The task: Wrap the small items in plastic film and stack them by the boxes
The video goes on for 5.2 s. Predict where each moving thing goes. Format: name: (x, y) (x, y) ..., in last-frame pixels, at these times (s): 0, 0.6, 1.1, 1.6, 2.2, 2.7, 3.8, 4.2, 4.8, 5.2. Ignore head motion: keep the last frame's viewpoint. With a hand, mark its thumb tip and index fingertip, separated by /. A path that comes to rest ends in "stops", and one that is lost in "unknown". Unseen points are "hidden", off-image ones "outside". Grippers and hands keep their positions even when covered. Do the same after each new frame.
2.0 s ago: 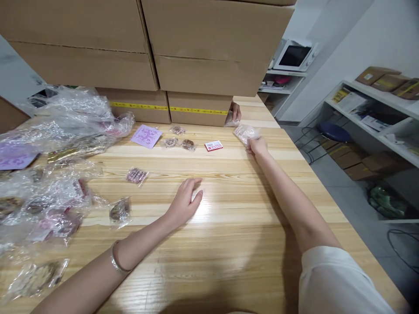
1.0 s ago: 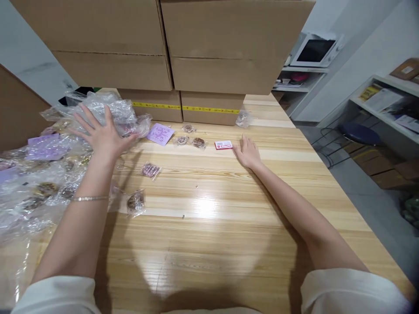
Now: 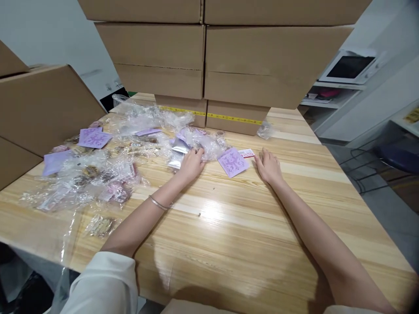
clear plastic film sheet: (204, 144) (211, 139) (243, 152) (252, 155) (270, 218) (262, 230) (272, 210) (251, 195) (256, 208) (251, 213)
stack of purple sachets: (185, 137) (197, 138) stops
purple patterned sachet: (232, 161) (225, 156) hidden hidden (238, 159) stops
gold stick packet: hidden hidden hidden hidden hidden (250, 207) (212, 169) (219, 169) (219, 169) (205, 168)
left hand: (203, 162)/(203, 154) (213, 148)/(214, 150) (237, 160)/(240, 159) (236, 165)/(237, 156) (239, 265)/(251, 242) (238, 212)/(241, 202) (244, 196)/(239, 178) (214, 148)/(213, 140) (209, 176)/(211, 178) (200, 174)/(198, 164)
right hand: (258, 155)/(262, 148) (226, 169)/(218, 159) (225, 174)/(229, 144) (269, 140)/(255, 143) (314, 205)/(296, 189) (266, 216)/(257, 200) (324, 144)/(307, 153) unknown

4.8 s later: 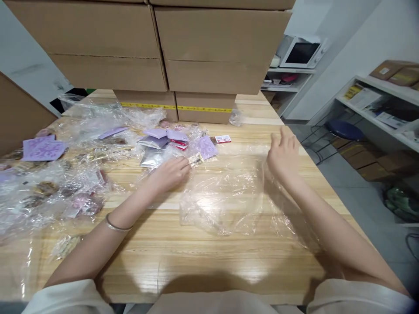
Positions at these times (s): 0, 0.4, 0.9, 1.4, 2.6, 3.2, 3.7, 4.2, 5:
clear plastic film sheet: (232, 192) (229, 198) (226, 197) (226, 197) (226, 197) (228, 194) (226, 189) (226, 183) (226, 179)
stack of purple sachets: (166, 134) (166, 134) (171, 134) (176, 138) (228, 185) (227, 190) (227, 190) (227, 190) (218, 183)
gold stick packet: (191, 160) (180, 163) (172, 167) stops
left hand: (185, 171)/(188, 172) (177, 171)/(174, 161) (164, 126)/(150, 120) (180, 138)/(168, 129) (227, 186)/(224, 176) (185, 227)/(211, 216) (169, 185)/(171, 177) (191, 195)/(197, 184) (185, 174)/(188, 165)
right hand: (271, 146)/(269, 134) (214, 196)/(211, 173) (211, 189)/(208, 171) (209, 188)/(207, 169) unknown

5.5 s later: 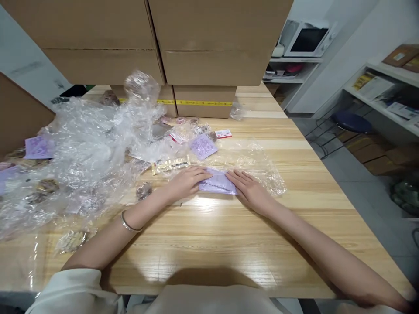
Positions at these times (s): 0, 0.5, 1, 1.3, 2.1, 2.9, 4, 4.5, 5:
clear plastic film sheet: (224, 174) (218, 179) (221, 180) (221, 180) (218, 189) (239, 189) (218, 190) (255, 127) (240, 110)
stack of purple sachets: (217, 181) (213, 183) (218, 183) (218, 182) (214, 190) (216, 189) (216, 188) (257, 124) (238, 108)
left hand: (200, 182)/(213, 177) (193, 180)/(186, 188) (187, 186)/(192, 175) (182, 188)/(188, 185) (185, 208)/(178, 215) (229, 214)/(230, 191) (211, 203)/(221, 189) (202, 181)/(206, 170) (192, 166)/(193, 156)
right hand: (235, 188)/(225, 176) (256, 181)/(249, 187) (253, 187)/(248, 172) (254, 190)/(245, 185) (224, 214)/(217, 191) (247, 213)/(255, 206) (224, 208)/(220, 187) (259, 124)/(264, 128) (238, 120)/(247, 110)

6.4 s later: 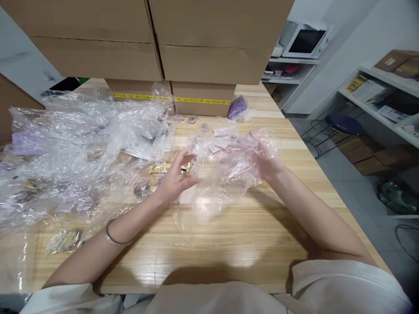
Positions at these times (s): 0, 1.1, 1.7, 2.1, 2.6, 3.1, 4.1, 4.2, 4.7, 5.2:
clear plastic film sheet: (219, 170) (216, 176) (226, 203) (228, 214) (225, 206) (226, 208) (215, 205) (216, 202) (218, 190) (216, 172)
red and white packet: (221, 133) (221, 133) (221, 133) (221, 133) (220, 133) (223, 143) (219, 183) stops
red and white packet: hidden (225, 146) (225, 146) (225, 146) (225, 146) (223, 147) (217, 185) stops
left hand: (197, 176)/(196, 152) (181, 150)/(176, 158) (202, 190)/(196, 191) (179, 202)/(162, 213) (205, 234)/(217, 214) (206, 257)/(219, 218) (195, 231)/(208, 224) (194, 223)/(206, 221) (194, 218)/(196, 198) (181, 167)/(177, 171)
right hand: (248, 131)/(232, 147) (241, 166)/(238, 166) (244, 171)/(242, 171) (263, 147)/(258, 152) (223, 138)/(219, 128) (226, 151)/(225, 147) (238, 247)/(231, 216) (231, 252)/(222, 218) (275, 214)/(263, 214) (257, 167)/(260, 164)

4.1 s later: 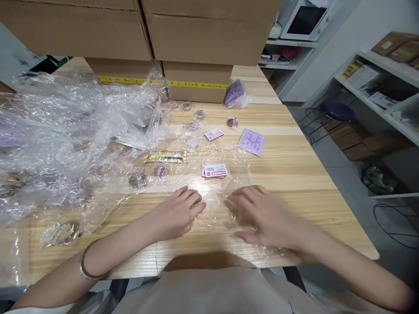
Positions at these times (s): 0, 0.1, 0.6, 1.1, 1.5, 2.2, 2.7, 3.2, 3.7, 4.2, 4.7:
clear plastic film sheet: (213, 192) (214, 189) (215, 177) (213, 159) (218, 159) (217, 164) (215, 166) (215, 166) (213, 166) (215, 168) (217, 175)
red and white packet: (215, 170) (215, 170) (215, 170) (215, 170) (215, 170) (217, 169) (215, 173) (214, 173) (214, 173) (217, 177) (223, 182)
red and white packet: (213, 173) (213, 173) (213, 173) (213, 173) (213, 173) (217, 170) (215, 175) (214, 174) (214, 174) (217, 178) (221, 183)
left hand: (193, 217)/(206, 210) (193, 210)/(204, 207) (192, 205)/(194, 185) (177, 154)/(173, 159) (185, 160)/(187, 149) (209, 179)/(211, 164) (211, 181)/(211, 168) (185, 180)/(197, 166) (177, 178)/(187, 173) (179, 183)/(187, 180) (184, 178)/(180, 186)
right hand: (236, 229)/(229, 201) (229, 234)/(220, 204) (272, 197)/(260, 197) (254, 152)/(256, 150) (251, 145)/(266, 125) (227, 172)/(228, 167) (222, 179)/(215, 164) (244, 177)/(235, 161) (239, 176)/(227, 169) (244, 182)/(235, 180) (251, 177)/(248, 178)

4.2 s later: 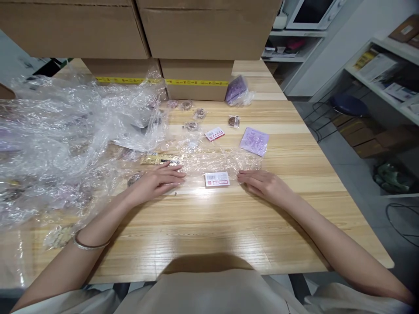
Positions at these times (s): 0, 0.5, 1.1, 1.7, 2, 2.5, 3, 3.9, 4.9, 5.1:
clear plastic film sheet: (215, 169) (218, 177) (220, 176) (218, 173) (222, 173) (220, 172) (219, 167) (232, 162) (215, 162) (232, 132)
red and white packet: (217, 179) (223, 184) (222, 181) (220, 174) (220, 173) (220, 173) (219, 167) (221, 166) (215, 162) (232, 131)
left hand: (178, 185)/(187, 183) (183, 180)/(179, 188) (193, 192)/(204, 182) (185, 174)/(186, 176) (202, 187)/(207, 175) (189, 171)/(193, 175) (197, 173)/(194, 171) (223, 182)/(226, 165) (215, 165)/(216, 157) (205, 152)/(204, 147)
right hand: (246, 184)/(236, 182) (253, 179)/(250, 179) (251, 190)/(236, 180) (248, 170)/(249, 169) (255, 173)/(252, 162) (248, 174)/(245, 175) (241, 169)/(242, 154) (234, 178)/(245, 177) (227, 168)/(218, 158) (239, 138)/(237, 131)

